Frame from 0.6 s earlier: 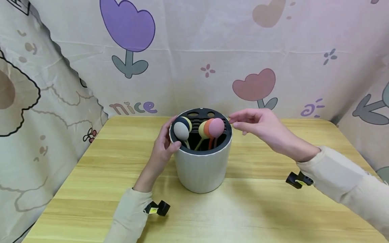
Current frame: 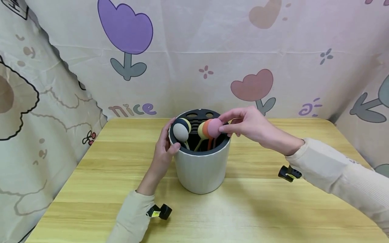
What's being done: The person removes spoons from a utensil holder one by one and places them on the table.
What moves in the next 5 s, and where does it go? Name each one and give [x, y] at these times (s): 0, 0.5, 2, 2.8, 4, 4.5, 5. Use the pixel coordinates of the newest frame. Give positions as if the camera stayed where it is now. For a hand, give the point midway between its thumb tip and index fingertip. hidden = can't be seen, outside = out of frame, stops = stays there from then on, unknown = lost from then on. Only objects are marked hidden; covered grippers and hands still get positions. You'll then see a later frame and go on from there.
pink plastic spoon: [215, 130] [217, 129] [230, 95] [247, 99] [244, 143] [243, 157] [238, 166]
right hand: [216, 127] [218, 126] [236, 67] [248, 78] [240, 125] [239, 139] [234, 149]

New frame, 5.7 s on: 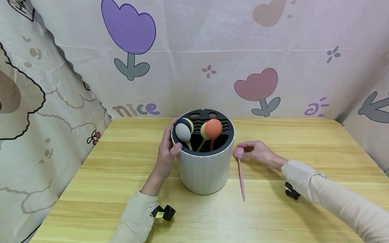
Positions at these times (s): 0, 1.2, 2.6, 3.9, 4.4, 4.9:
right hand: [235, 152] [237, 150] [242, 127] [216, 123] [212, 128] [210, 128]

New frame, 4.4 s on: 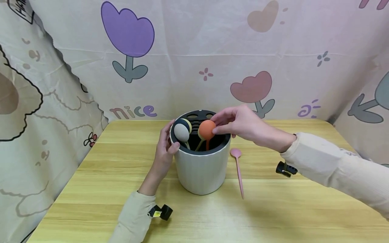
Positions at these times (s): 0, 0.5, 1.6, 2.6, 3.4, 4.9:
orange plastic spoon: [207, 132] [206, 131] [207, 127] [213, 116] [222, 95] [238, 141]
right hand: [209, 128] [208, 128] [206, 118] [211, 104] [229, 70] [232, 115]

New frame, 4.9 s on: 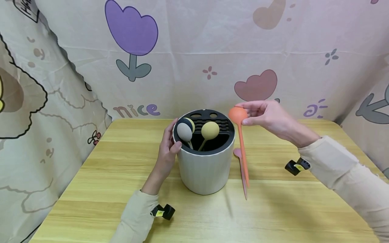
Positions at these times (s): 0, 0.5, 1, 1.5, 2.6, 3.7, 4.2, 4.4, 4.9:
orange plastic spoon: [242, 142] [246, 146] [249, 151] [251, 161] [254, 166] [253, 168] stops
right hand: [236, 115] [240, 122] [244, 129] [246, 140] [249, 150] stops

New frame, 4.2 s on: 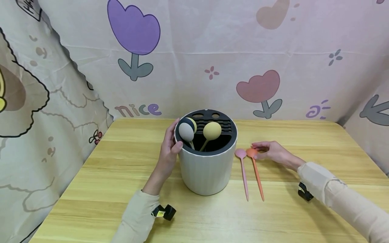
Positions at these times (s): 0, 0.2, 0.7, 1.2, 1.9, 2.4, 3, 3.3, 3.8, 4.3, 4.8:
pale yellow plastic spoon: [211, 133] [211, 133] [211, 133] [211, 133] [211, 133] [211, 133] [211, 133] [211, 133] [210, 134] [204, 134] [203, 133]
right hand: [251, 152] [252, 151] [252, 150] [248, 143] [256, 118] [248, 113] [224, 121] [220, 123] [213, 127] [203, 131] [203, 132]

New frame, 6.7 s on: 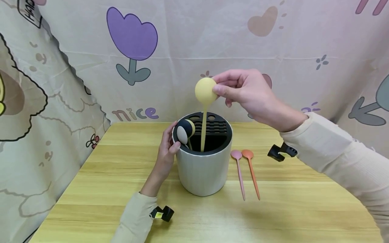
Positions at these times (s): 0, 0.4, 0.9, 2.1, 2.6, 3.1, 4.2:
pale yellow plastic spoon: [205, 105] [214, 98] [228, 92] [231, 98] [242, 117] [246, 138] [262, 161]
right hand: [208, 87] [217, 76] [231, 65] [235, 75] [236, 96] [240, 116] [254, 142]

